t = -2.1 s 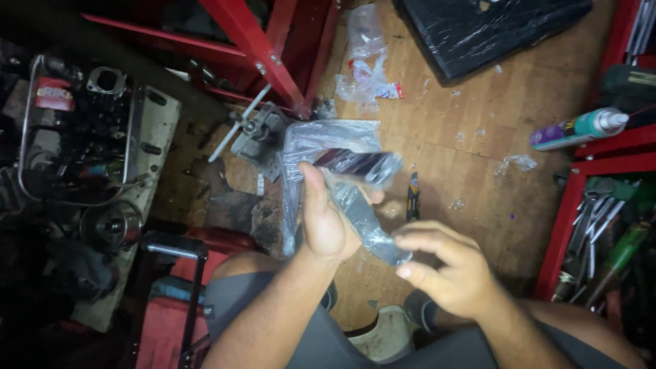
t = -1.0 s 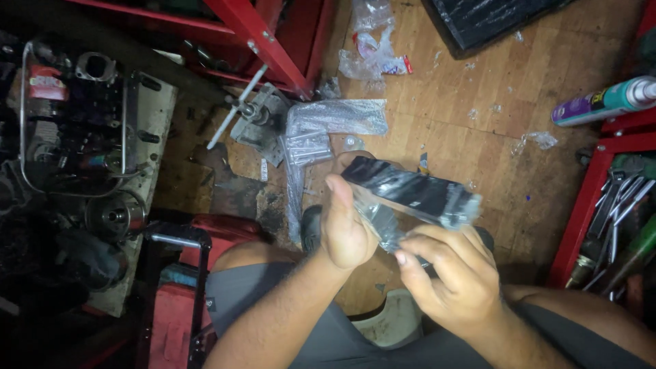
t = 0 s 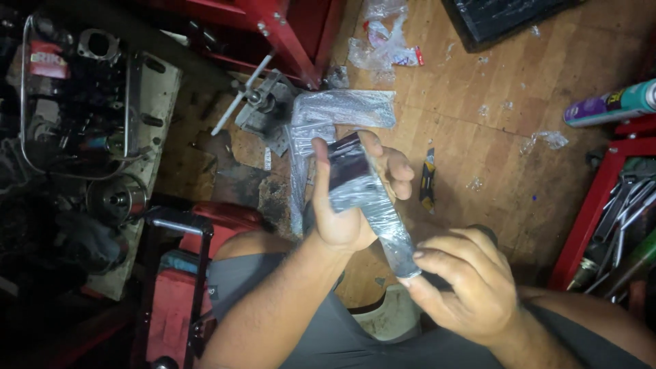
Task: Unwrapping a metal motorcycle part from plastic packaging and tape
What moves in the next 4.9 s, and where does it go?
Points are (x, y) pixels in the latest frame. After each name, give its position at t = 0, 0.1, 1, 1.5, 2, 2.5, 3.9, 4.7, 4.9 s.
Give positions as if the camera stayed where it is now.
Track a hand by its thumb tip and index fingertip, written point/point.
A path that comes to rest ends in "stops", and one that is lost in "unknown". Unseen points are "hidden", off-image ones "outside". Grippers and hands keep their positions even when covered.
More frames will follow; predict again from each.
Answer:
plastic-wrapped black metal bracket: (369, 200) (371, 197) (379, 194) (443, 202) (450, 202) (433, 192) (384, 175) (424, 192) (429, 189)
left hand: (316, 144)/(377, 157) (314, 144)/(376, 156) (318, 143)/(383, 161) (376, 179)/(413, 169) (381, 181)/(414, 170) (361, 171)/(403, 159) (361, 135)/(394, 136) (402, 157)/(414, 170) (411, 159)/(417, 173)
right hand: (403, 275)/(420, 258) (406, 271)/(424, 258) (427, 283)/(436, 279) (412, 240)/(439, 225) (411, 236)/(425, 237) (412, 230)/(420, 222) (447, 239)/(454, 215) (474, 225)/(470, 209) (481, 219)/(471, 206)

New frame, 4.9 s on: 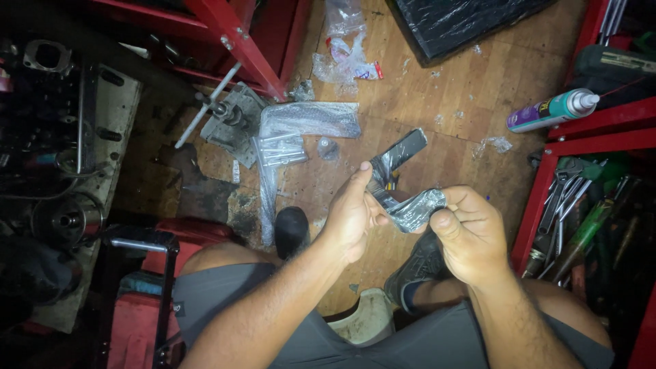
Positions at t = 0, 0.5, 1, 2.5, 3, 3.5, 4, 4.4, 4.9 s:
plastic-wrapped black metal bracket: (390, 190) (417, 198) (419, 183) (407, 201) (408, 202) (414, 197) (412, 196) (418, 195) (410, 197)
left hand: (372, 162)/(379, 176) (383, 174)/(416, 204) (395, 202)/(412, 255) (389, 194)/(394, 198) (386, 197)/(391, 202) (392, 188)/(398, 190) (399, 196)/(402, 197) (396, 200)/(402, 207) (395, 198)/(395, 209)
right hand: (435, 213)/(426, 203) (447, 205)/(434, 202) (407, 200)/(429, 172) (408, 216)/(402, 210) (403, 219)/(404, 209) (408, 213)/(407, 203) (407, 212)/(404, 201) (405, 216)/(415, 195) (396, 226)/(402, 190)

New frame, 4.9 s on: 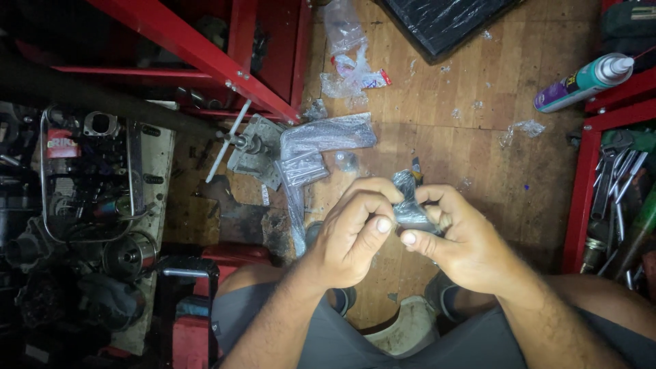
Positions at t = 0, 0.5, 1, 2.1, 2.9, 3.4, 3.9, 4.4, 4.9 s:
plastic-wrapped black metal bracket: (412, 207) (413, 208) (415, 202) (415, 217) (419, 214) (418, 205) (414, 196) (424, 203) (430, 213)
left hand: (383, 214)/(389, 223) (384, 207)/(392, 207) (399, 212)/(404, 209) (401, 230)/(391, 222) (401, 221)/(407, 212) (411, 224)/(408, 212) (402, 204)/(403, 223) (422, 222)/(418, 237) (417, 230)/(405, 242)
right hand: (409, 236)/(410, 198) (403, 227)/(408, 192) (403, 226)/(417, 193) (399, 234)/(405, 200) (406, 237)/(404, 190) (407, 228)/(415, 183) (410, 224)/(417, 182) (435, 179)/(423, 198) (437, 174)/(426, 201)

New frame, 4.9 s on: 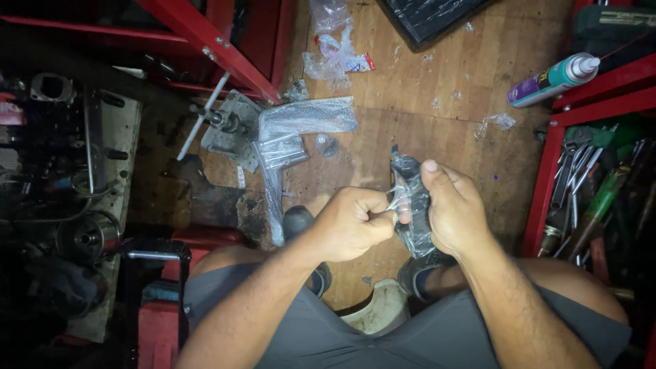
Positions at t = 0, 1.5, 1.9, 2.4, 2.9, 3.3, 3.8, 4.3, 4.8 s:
plastic-wrapped black metal bracket: (412, 203) (403, 202) (403, 190) (420, 196) (418, 202) (416, 251) (425, 198) (420, 196) (456, 179)
left hand: (399, 220)/(387, 231) (382, 205)/(375, 217) (389, 194)/(388, 191) (404, 190)/(410, 190) (404, 182)/(392, 196) (362, 150)/(356, 168) (444, 212)/(425, 196) (425, 208)/(405, 222) (456, 341)/(429, 336)
right hand: (421, 164)/(409, 191) (392, 216)/(401, 186) (382, 222)/(405, 173) (429, 187)/(425, 165) (437, 191)/(431, 162) (448, 236)/(415, 184) (445, 204)/(430, 163) (439, 177)/(429, 149) (493, 122)/(484, 112)

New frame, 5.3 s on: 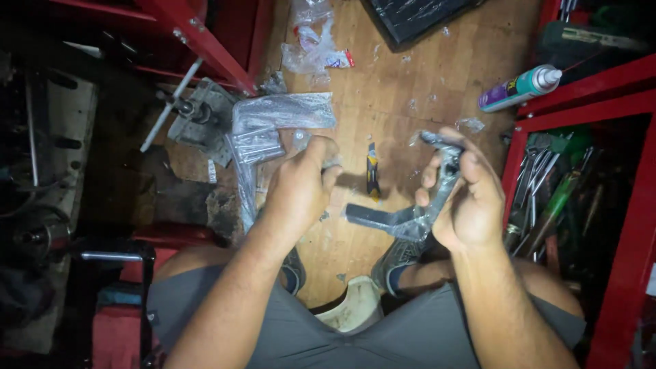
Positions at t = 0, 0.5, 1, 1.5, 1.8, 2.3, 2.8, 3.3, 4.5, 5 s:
plastic-wrapped black metal bracket: (433, 201) (397, 207) (389, 207) (385, 213) (386, 206) (391, 222) (382, 214) (399, 226) (394, 241) (394, 263)
left hand: (336, 174)/(332, 150) (393, 196)/(397, 193) (386, 198)/(386, 197) (379, 191)/(375, 202) (383, 185)/(379, 196) (403, 202)/(401, 194) (378, 176)/(370, 185) (376, 172)/(374, 180) (371, 182)/(379, 178) (370, 214)/(381, 209)
right hand: (467, 158)/(446, 132) (412, 188)/(397, 158) (407, 194)/(394, 157) (397, 190)/(390, 165) (397, 182)/(400, 155) (417, 191)/(392, 162) (398, 172)/(385, 165) (421, 179)/(419, 184) (384, 188)/(372, 200) (383, 218)/(373, 217)

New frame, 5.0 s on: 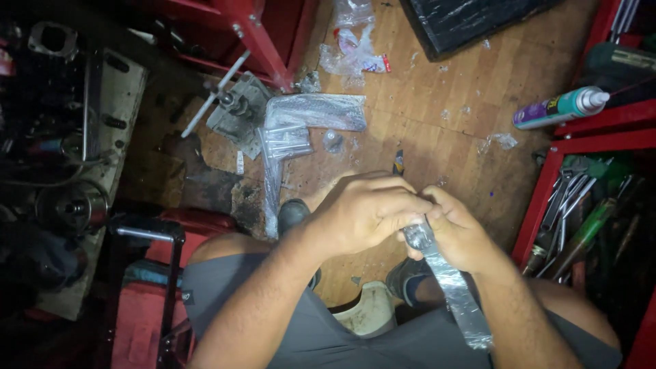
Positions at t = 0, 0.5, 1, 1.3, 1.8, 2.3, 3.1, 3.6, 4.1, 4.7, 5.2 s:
plastic-wrapped black metal bracket: (439, 264) (382, 244) (430, 205) (431, 203) (456, 211) (454, 205) (456, 201) (462, 199) (407, 146) (376, 146) (363, 147)
yellow and black utility knife: (399, 164) (399, 164) (399, 164) (399, 164) (399, 164) (399, 164) (399, 164) (399, 164) (401, 156) (402, 151) (461, 130)
left hand: (423, 212)/(434, 209) (358, 123)/(362, 118) (417, 202)/(422, 182) (414, 201)/(422, 201) (389, 188)/(405, 180) (421, 222)/(420, 196) (370, 173)/(381, 142) (416, 187)/(407, 158) (410, 168)/(416, 153) (379, 147)/(393, 144) (360, 157)/(363, 166)
right hand: (429, 219)/(414, 218) (391, 237)/(377, 238) (416, 218)/(432, 191) (417, 215)/(436, 189) (505, 185)/(462, 173) (510, 167)/(466, 170) (504, 148)/(463, 159) (517, 143)/(470, 153) (428, 124)/(422, 132) (381, 167)/(394, 166) (458, 167)/(486, 105)

